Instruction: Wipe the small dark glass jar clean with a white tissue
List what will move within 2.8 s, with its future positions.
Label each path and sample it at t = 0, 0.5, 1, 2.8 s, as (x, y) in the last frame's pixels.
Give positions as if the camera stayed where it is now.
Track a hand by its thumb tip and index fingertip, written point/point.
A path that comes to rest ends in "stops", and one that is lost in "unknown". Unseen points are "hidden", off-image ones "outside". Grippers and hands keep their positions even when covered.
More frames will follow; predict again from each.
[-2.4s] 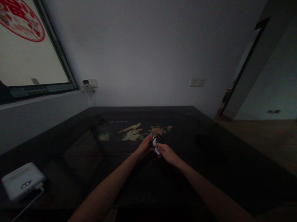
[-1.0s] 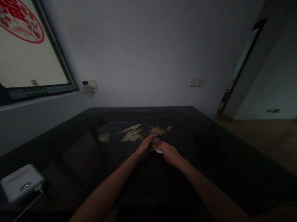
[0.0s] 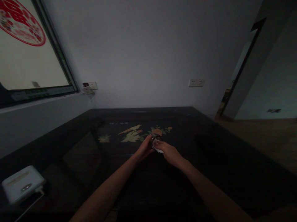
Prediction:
white tissue: (157, 148) (160, 140) (160, 137) (157, 148)
left hand: (152, 135)/(157, 136) (158, 147)/(157, 134) (152, 137)/(154, 136) unknown
right hand: (162, 150)/(152, 145) (163, 144)/(157, 144) (162, 142)/(156, 139) (161, 149)/(151, 145)

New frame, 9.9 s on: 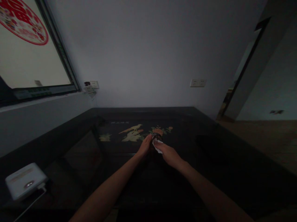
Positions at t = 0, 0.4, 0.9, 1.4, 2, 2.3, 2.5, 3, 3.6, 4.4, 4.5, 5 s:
white tissue: (158, 146) (157, 146) (158, 147) (158, 147) (157, 146) (158, 146) (156, 147) (158, 146) (158, 141) (160, 139) (160, 139) (158, 145)
left hand: (152, 135)/(156, 137) (152, 135)/(156, 137) (152, 135)/(156, 137) (153, 136)/(156, 138) (151, 135)/(155, 136) (151, 134)/(155, 136) (151, 135)/(155, 137) (151, 134)/(154, 136) (158, 145)/(159, 142) (151, 134)/(156, 135) (151, 133)/(156, 135) (152, 135)/(157, 136)
right hand: (160, 150)/(151, 144) (159, 152)/(149, 145) (159, 151)/(150, 145) (159, 152)/(149, 146) (160, 151)/(150, 146) (161, 150)/(151, 143) (158, 152)/(148, 145) (161, 150)/(151, 144) (161, 147)/(153, 144) (162, 146)/(154, 137) (163, 146)/(154, 137) (161, 149)/(153, 142)

